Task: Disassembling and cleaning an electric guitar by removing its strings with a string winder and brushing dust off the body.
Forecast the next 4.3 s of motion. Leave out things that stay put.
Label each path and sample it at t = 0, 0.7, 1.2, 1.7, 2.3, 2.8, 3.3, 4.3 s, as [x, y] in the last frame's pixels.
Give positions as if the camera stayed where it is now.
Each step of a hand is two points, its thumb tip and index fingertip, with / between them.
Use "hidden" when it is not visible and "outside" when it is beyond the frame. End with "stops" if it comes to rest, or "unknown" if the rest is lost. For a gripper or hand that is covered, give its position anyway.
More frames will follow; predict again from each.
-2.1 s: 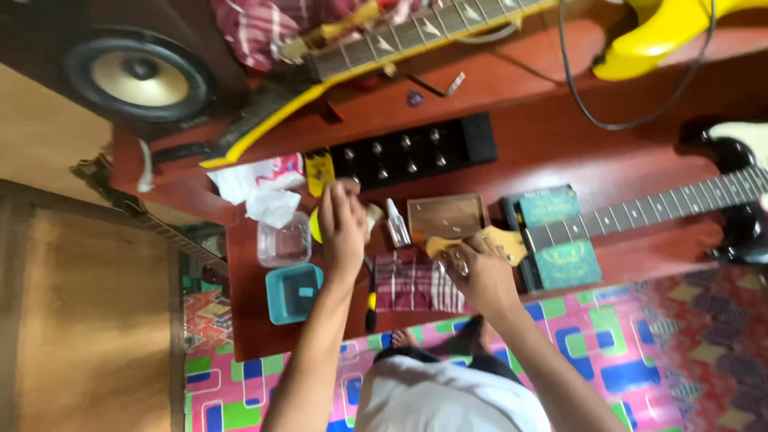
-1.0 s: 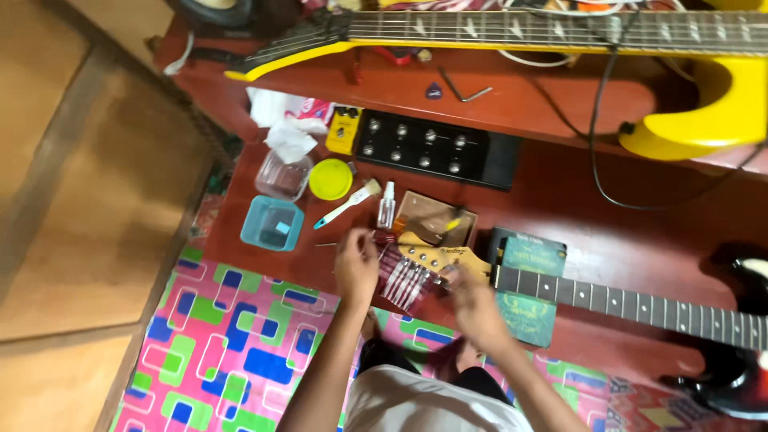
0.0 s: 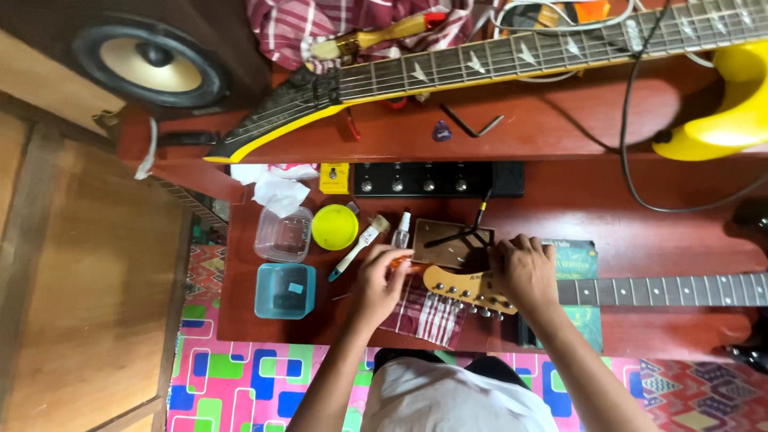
sunburst electric guitar: [742, 289] outside [728, 277] [724, 270] stops
orange string winder: [401, 264] hidden hidden [519, 405] [481, 379] [472, 373] [476, 370] [477, 378]
left hand: [407, 262]/[412, 253] [601, 315]/[587, 281] [583, 340]/[556, 309] [514, 399]/[500, 392] [479, 382]/[461, 375] [475, 372]/[467, 372] [473, 377]/[467, 376] [482, 382]/[476, 381]
right hand: [493, 262]/[502, 257] [735, 315]/[733, 268] [702, 292]/[683, 269] [650, 381]/[621, 342] [492, 385]/[487, 376] [484, 374]/[484, 367] [535, 316]/[538, 306] [543, 317]/[540, 310]

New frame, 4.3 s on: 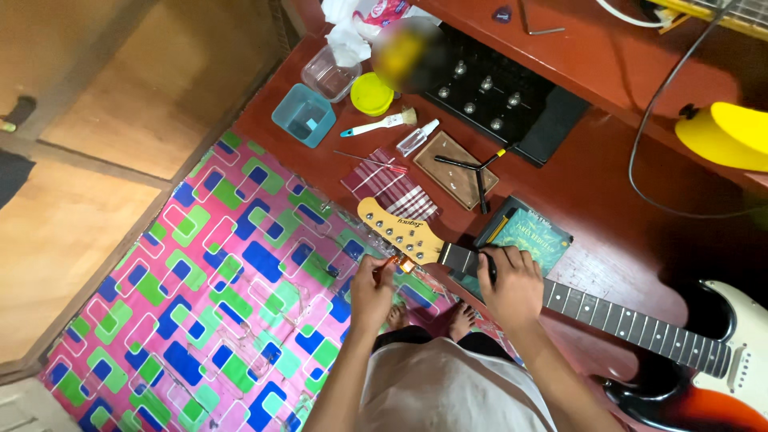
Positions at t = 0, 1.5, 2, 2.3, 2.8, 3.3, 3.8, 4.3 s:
orange string winder: [396, 265] [390, 256] [394, 262] [394, 261] [392, 257] [379, 256] [372, 247] [383, 255]
left hand: [398, 269]/[394, 269] [393, 260]/[389, 264] [393, 277]/[391, 272] [395, 277]/[392, 272] [394, 265]/[394, 266] [384, 262]/[385, 267] [372, 257]/[366, 252] [391, 268]/[384, 265]

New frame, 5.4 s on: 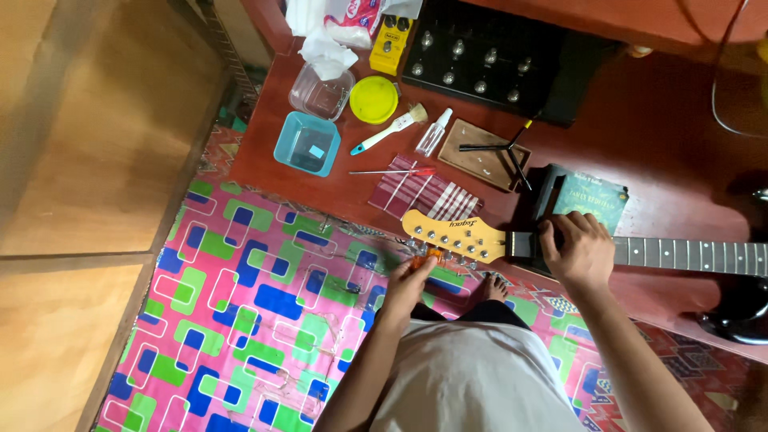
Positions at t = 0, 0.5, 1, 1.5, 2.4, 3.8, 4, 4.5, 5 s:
sunburst electric guitar: [744, 258] [740, 254] [746, 257] [749, 257] [751, 260] [744, 263] [747, 263] [745, 262] [759, 260]
orange string winder: [426, 257] [436, 254] [428, 254] [439, 261] [426, 251] [421, 249] [407, 254] [409, 246] [405, 252]
left hand: [437, 259]/[426, 275] [442, 274]/[438, 270] [419, 262]/[418, 259] [437, 249]/[445, 269] [436, 261]/[427, 264] [424, 245]/[417, 257] [412, 253]/[405, 268] [414, 265]/[419, 261] [412, 256]/[404, 251]
right hand: [547, 224]/[552, 232] [547, 221]/[550, 229] [550, 225]/[552, 229] [548, 223]/[551, 229] [550, 226]/[554, 232] [520, 222]/[515, 223] stops

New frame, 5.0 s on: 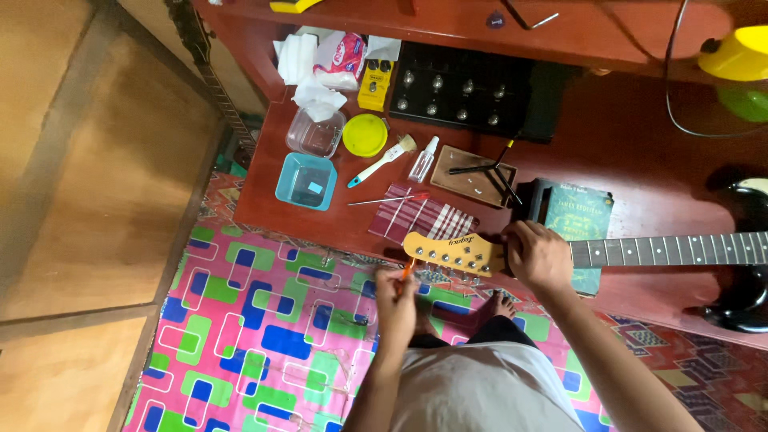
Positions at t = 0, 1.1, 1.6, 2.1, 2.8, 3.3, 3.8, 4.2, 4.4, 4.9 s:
sunburst electric guitar: [737, 248] [750, 241] [727, 245] [729, 246] [727, 231] [690, 251] [713, 255] [753, 253] outside [747, 264]
orange string winder: [406, 275] [420, 237] [493, 203] [494, 206] [495, 211] [495, 211] [495, 211] [495, 211] [495, 211] hidden
white paintbrush with teal tip: [383, 162] [383, 162] [383, 162] [383, 162] [395, 145] [492, 187] [680, 261] outside outside outside
left hand: [413, 278]/[405, 274] [436, 237]/[431, 249] [501, 216]/[488, 216] [522, 189]/[488, 185] [396, 154]/[394, 137] [492, 196]/[494, 190] [682, 261]/[675, 267] outside outside [693, 278]/[719, 246]
right hand: [508, 239]/[508, 237] [648, 275]/[690, 208] [679, 254]/[689, 235] [668, 254]/[685, 238] [606, 255]/[617, 206] [661, 271]/[678, 231] [667, 278]/[691, 222] outside outside outside

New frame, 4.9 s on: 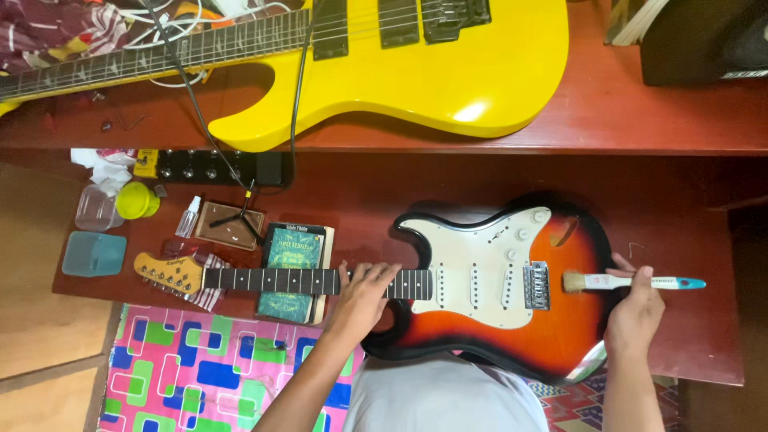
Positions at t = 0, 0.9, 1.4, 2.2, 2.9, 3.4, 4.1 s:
white paintbrush with teal tip: [629, 282] [463, 261] [490, 249] [495, 271] [544, 281] [571, 295] [595, 317]
left hand: [381, 298]/[398, 266] [461, 323]/[429, 269] [473, 368]/[454, 315] [504, 341]/[541, 342] [500, 369]/[532, 361] [505, 322]/[499, 295] [532, 326]/[526, 290]
right hand: [649, 268]/[607, 273] [447, 274]/[448, 275] [475, 262]/[470, 262] [480, 283]/[475, 286] [522, 291]/[514, 288] [545, 295]/[547, 281] [568, 324]/[563, 310]

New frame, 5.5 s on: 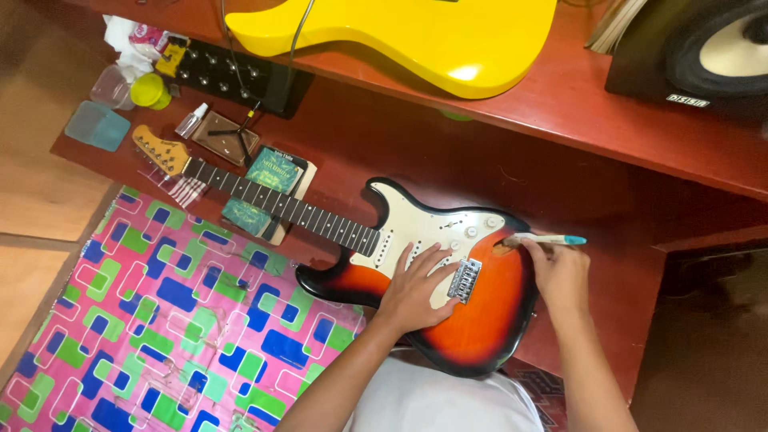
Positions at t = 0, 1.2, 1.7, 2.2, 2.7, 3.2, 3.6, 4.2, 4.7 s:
sunburst electric guitar: [346, 232] [346, 232] [346, 232] [346, 232] [346, 232] [342, 229] [343, 231] [338, 226] [330, 224]
white paintbrush with teal tip: [544, 240] [504, 221] [513, 221] [485, 241] [468, 222] [446, 254] [379, 181] [380, 207] [302, 289]
left hand: [460, 301]/[461, 267] [463, 298]/[460, 262] [455, 249]/[461, 242] [405, 264]/[410, 254] [384, 281]/[382, 268] [371, 241]/[370, 232] [359, 231]/[356, 216] [331, 225]/[345, 211] [285, 260]/[298, 257]
right hand: [524, 239]/[531, 241] [493, 222]/[489, 216] [498, 223]/[498, 220] [467, 250]/[463, 244] [461, 233]/[457, 232] [424, 252]/[425, 245] [376, 182]/[374, 179] [376, 210]/[374, 206] [299, 282]/[286, 269]

